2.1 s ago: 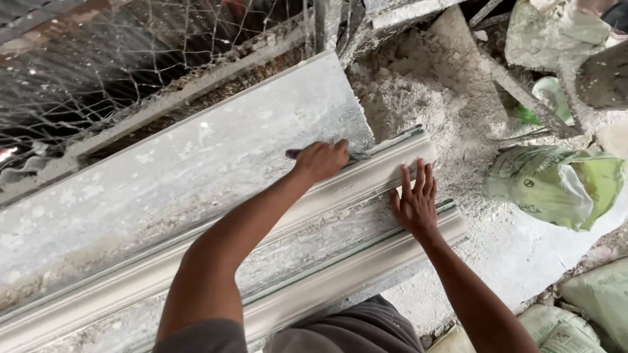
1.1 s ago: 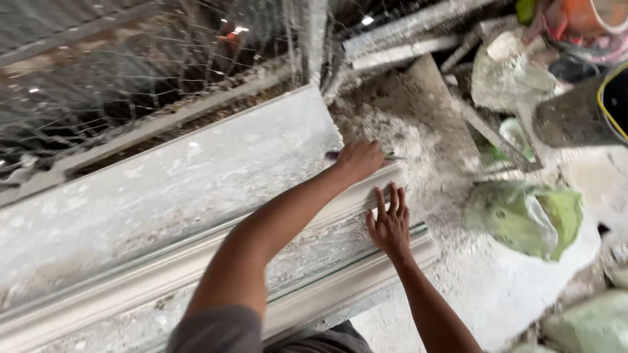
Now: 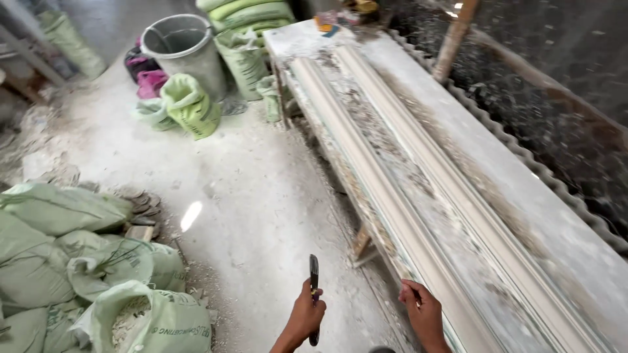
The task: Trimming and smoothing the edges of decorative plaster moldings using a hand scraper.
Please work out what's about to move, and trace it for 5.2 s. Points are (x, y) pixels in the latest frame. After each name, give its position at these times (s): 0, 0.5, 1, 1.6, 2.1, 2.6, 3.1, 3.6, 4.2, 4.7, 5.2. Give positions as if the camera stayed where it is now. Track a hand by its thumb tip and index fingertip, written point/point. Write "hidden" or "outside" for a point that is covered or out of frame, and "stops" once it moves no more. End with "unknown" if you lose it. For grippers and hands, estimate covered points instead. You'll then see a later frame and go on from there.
hand scraper with purple handle: (314, 284) (315, 194) (328, 78) (336, 60) (338, 61) (333, 57) (334, 47) (351, 63) (380, 107) (423, 176) (420, 165)
left hand: (320, 301)/(313, 280) (318, 209)/(312, 199) (328, 89)/(326, 79) (339, 66)/(335, 68) (342, 69)/(333, 65) (322, 56)/(324, 61) (323, 44)/(328, 48) (341, 59)/(343, 65) (365, 105)/(371, 110) (410, 173)/(413, 181) (401, 161)/(408, 166)
right hand: (406, 289)/(404, 283) (371, 174)/(369, 174) (383, 115)/(389, 113) (380, 111)/(398, 109) (381, 110)/(399, 108) (381, 109)/(400, 108) (367, 121)/(383, 127) (367, 118)/(378, 122) (371, 118)/(377, 120) (370, 161)/(376, 155) (388, 232)/(400, 233)

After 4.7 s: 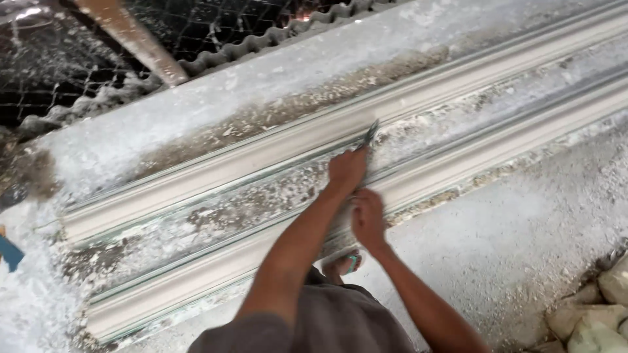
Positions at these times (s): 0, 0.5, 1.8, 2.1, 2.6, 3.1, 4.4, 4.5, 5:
hand scraper with purple handle: (367, 140) (354, 142) (615, 44) (584, 55) outside outside outside outside outside
left hand: (363, 156)/(367, 153) (347, 164)/(351, 156) (604, 61)/(600, 59) (584, 70)/(582, 66) outside outside outside outside outside
right hand: (358, 209)/(354, 201) (457, 199)/(459, 186) outside outside outside outside outside outside outside

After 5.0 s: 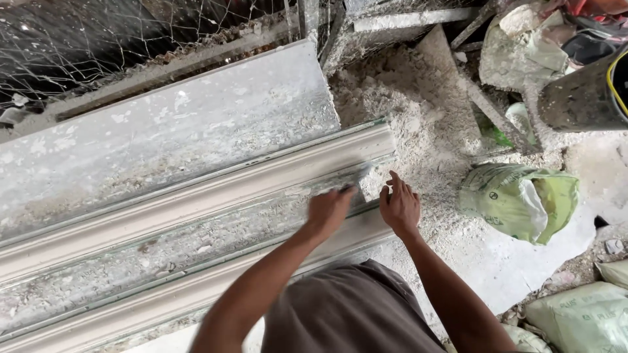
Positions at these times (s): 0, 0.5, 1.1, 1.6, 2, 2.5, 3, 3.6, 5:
hand scraper with purple handle: (355, 180) (380, 176) (311, 126) (316, 125) (293, 203) outside outside outside outside
long plaster molding in green-edged mold: (191, 201) (191, 201) (195, 200) (199, 200) (2, 224) stops
left hand: (345, 199)/(353, 192) (376, 190)/(379, 186) (307, 140)/(301, 129) (308, 141)/(303, 130) (298, 211)/(295, 196) outside outside outside outside
right hand: (386, 189)/(393, 173) (387, 193)/(391, 183) (408, 153)/(389, 142) (405, 150)/(394, 142) (410, 159)/(415, 153) outside outside outside outside

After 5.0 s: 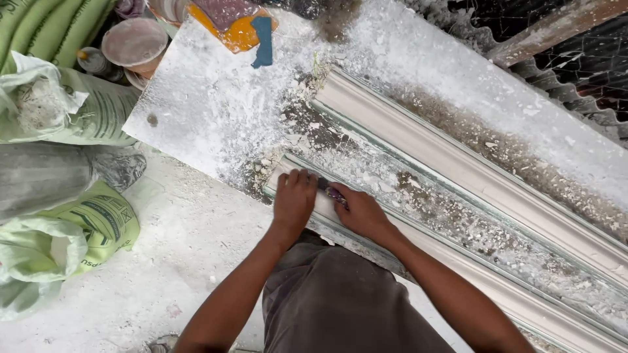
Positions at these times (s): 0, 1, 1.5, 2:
hand scraper with purple handle: (327, 188) (313, 179) (306, 162) (348, 193)
left hand: (311, 189)/(313, 175) (295, 178)/(301, 173) (304, 190)/(292, 170) (357, 218)/(357, 205)
right hand: (337, 206)/(333, 186) (321, 192)/(318, 180) (312, 175)/(311, 172) (346, 246)/(357, 204)

